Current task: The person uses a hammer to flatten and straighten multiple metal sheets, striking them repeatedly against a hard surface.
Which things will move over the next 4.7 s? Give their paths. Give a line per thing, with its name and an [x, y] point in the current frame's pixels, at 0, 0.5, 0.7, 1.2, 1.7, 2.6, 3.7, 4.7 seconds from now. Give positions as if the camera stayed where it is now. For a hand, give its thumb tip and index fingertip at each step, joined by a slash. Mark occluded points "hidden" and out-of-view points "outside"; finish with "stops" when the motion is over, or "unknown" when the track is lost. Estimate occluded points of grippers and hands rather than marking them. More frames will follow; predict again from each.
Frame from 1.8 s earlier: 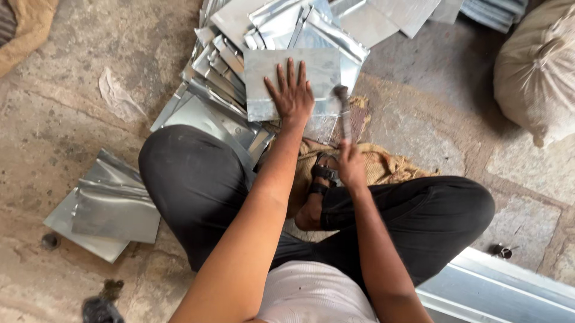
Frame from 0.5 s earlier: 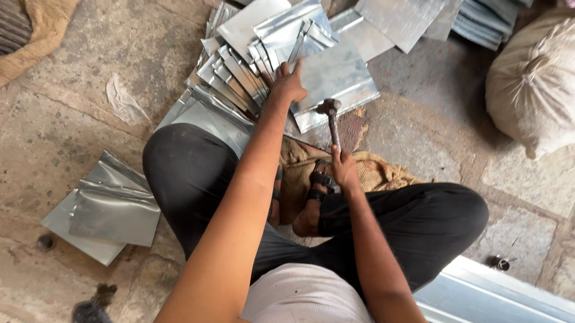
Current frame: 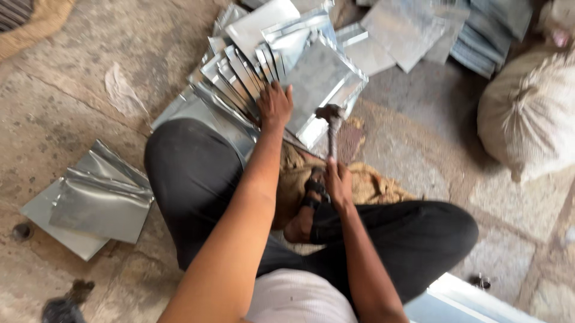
hammer: [332, 136] [417, 203] [349, 136] [328, 141] [410, 198] [373, 136] [347, 136] [357, 143]
left hand: [290, 84]/[275, 83] [284, 85]/[274, 87] [280, 85]/[272, 87] [282, 83]/[275, 86] [283, 84]/[277, 88] [282, 81]/[277, 85] [272, 84]/[267, 89] [268, 22]/outside
right hand: [333, 159]/[328, 171] [355, 178]/[347, 183] [350, 172]/[345, 183] [335, 175]/[331, 183] [347, 181]/[343, 186] [353, 179]/[342, 190] [346, 158]/[340, 175] [340, 169]/[348, 169]

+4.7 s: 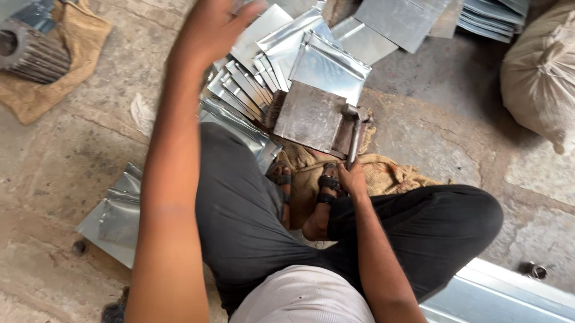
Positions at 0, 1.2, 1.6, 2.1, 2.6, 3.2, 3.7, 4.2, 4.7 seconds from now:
hammer: [355, 135] [356, 125] [359, 124] [355, 126] [341, 137] [337, 144] [311, 178] [335, 139] [336, 140]
long metal sheet with folded edge: [232, 124] [222, 136] [222, 133] [224, 139] [130, 68] [311, 90] [310, 101] [298, 106] [283, 105]
left hand: [230, 23]/[229, 0] [206, 167]/[198, 167] [210, 158]/[211, 160] [214, 176]/[208, 177] [111, 89]/[101, 83] [273, 82]/[272, 86] [282, 117]/[277, 118] [281, 97]/[270, 80] [268, 99]/[234, 95]
right hand: [339, 161]/[349, 161] [337, 151]/[352, 149] [342, 139]/[342, 141] [327, 154]/[344, 150] [325, 152]/[342, 150] [346, 129]/[341, 132] [300, 144]/[311, 134] [310, 151]/[302, 140] [332, 141]/[345, 144]

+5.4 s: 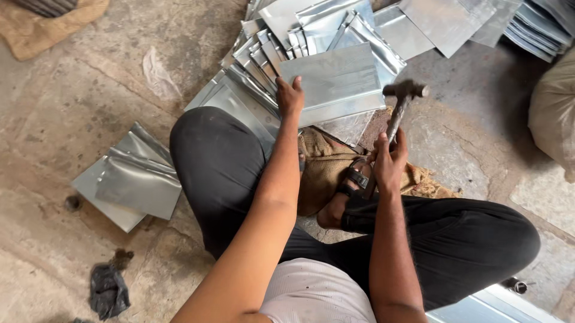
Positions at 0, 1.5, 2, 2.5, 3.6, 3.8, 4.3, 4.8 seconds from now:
hammer: [396, 117] [349, 143] [349, 147] [340, 147] [500, 178] [421, 153] [524, 219] [444, 123]
long metal sheet with folded edge: [331, 85] [342, 81] [341, 80] [329, 64] [333, 66] [331, 71] [334, 75] [334, 82]
left hand: [297, 78]/[280, 80] [301, 77]/[296, 71] [307, 70]/[286, 76] [295, 64]/[280, 68] [295, 70]/[280, 75] [293, 73]/[278, 78] stops
right hand: [382, 137]/[390, 127] [343, 157]/[346, 164] [340, 170]/[339, 182] [340, 169]/[339, 176] [440, 189]/[413, 177] [375, 165]/[367, 172] [454, 203]/[428, 177] [411, 176]/[392, 175]

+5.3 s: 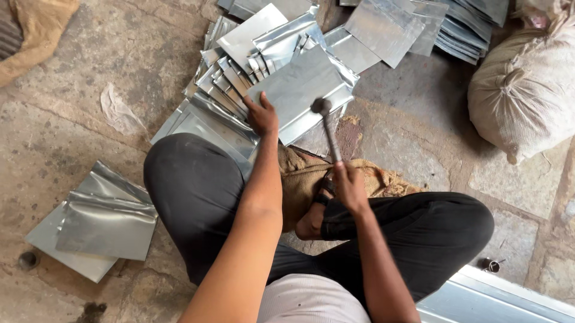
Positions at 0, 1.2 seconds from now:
hammer: [329, 133] [367, 123]
right hand: [341, 162]/[336, 174] [364, 154]/[353, 167]

